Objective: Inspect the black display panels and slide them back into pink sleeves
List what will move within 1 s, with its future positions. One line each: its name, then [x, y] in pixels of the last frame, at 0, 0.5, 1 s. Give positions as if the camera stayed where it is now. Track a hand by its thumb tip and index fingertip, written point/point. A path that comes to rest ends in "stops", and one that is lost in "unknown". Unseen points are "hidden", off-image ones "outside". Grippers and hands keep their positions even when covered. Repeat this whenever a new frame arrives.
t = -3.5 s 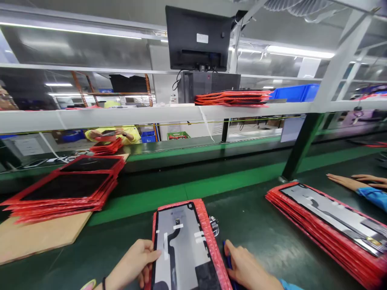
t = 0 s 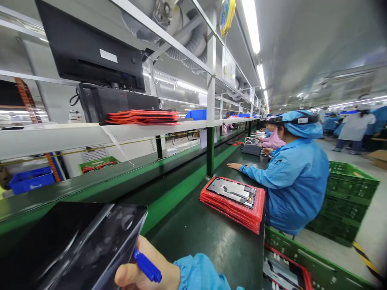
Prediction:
black display panel: [76, 250] [59, 262] outside
blue pen: [147, 266] [162, 257] [147, 278]
clear protective film: [100, 250] [43, 259] outside
right hand: outside/[94, 256] [125, 285]/[109, 241] [104, 285]/[98, 246]

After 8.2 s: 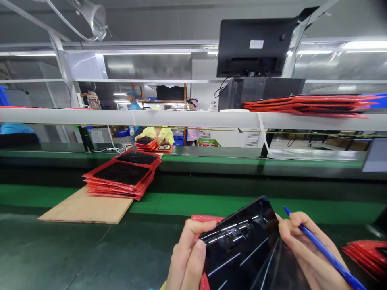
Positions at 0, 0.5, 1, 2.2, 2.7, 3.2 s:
black display panel: [248, 251] [250, 250] [249, 254] [250, 272] [233, 283] hidden
blue pen: [323, 251] [327, 251] [334, 253] [311, 226] outside [307, 269]
clear protective film: [279, 264] [280, 264] [278, 284] outside outside outside
right hand: [283, 231]/[293, 233] [282, 229]/[292, 227] [281, 221]/[285, 210] [274, 217]/[277, 210] [342, 219]/[359, 214] [277, 235]/[275, 223]

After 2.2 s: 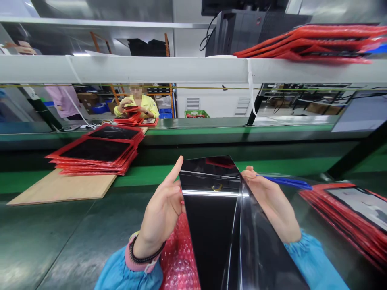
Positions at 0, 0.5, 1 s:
black display panel: [221, 226] [205, 235] hidden
blue pen: [283, 181] [375, 198] [272, 222]
clear protective film: [266, 242] [360, 220] [252, 288]
left hand: [181, 187]/[181, 159] [159, 226]/[146, 201] unknown
right hand: [250, 177]/[254, 170] [313, 172]/[330, 166] [249, 194]/[248, 184]

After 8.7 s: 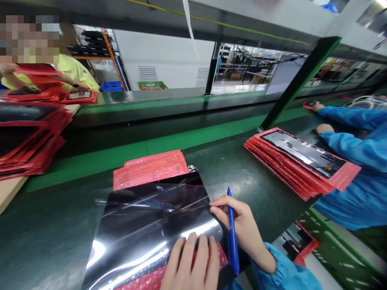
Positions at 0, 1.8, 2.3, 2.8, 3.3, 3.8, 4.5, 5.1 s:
black display panel: [154, 230] [166, 219] [161, 212] [155, 216] [157, 209] [157, 210] [139, 213] hidden
blue pen: [232, 232] [214, 171] [226, 191] [239, 213] [200, 169] [202, 172] [207, 204] [219, 189]
pink bubble-wrap sleeve: [156, 176] [156, 176] [156, 176] [156, 176] [156, 176] [165, 203] [158, 203] hidden
clear protective film: [156, 230] [166, 222] [161, 215] [156, 224] [157, 218] [157, 219] [140, 221] hidden
right hand: [210, 207]/[209, 209] [193, 172]/[197, 170] unknown

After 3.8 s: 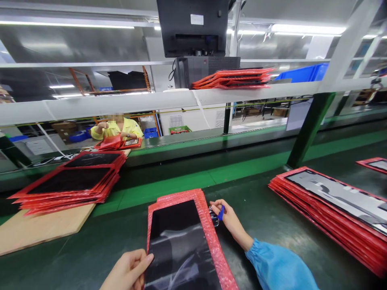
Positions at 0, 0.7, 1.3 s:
black display panel: [180, 248] [168, 245] hidden
blue pen: [221, 213] [226, 248] [235, 231]
clear protective film: [180, 258] [168, 253] hidden
left hand: [154, 251]/[141, 274] [150, 227]/[149, 212] unknown
right hand: [213, 204]/[213, 206] [210, 230]/[205, 227] [213, 217]/[206, 227]

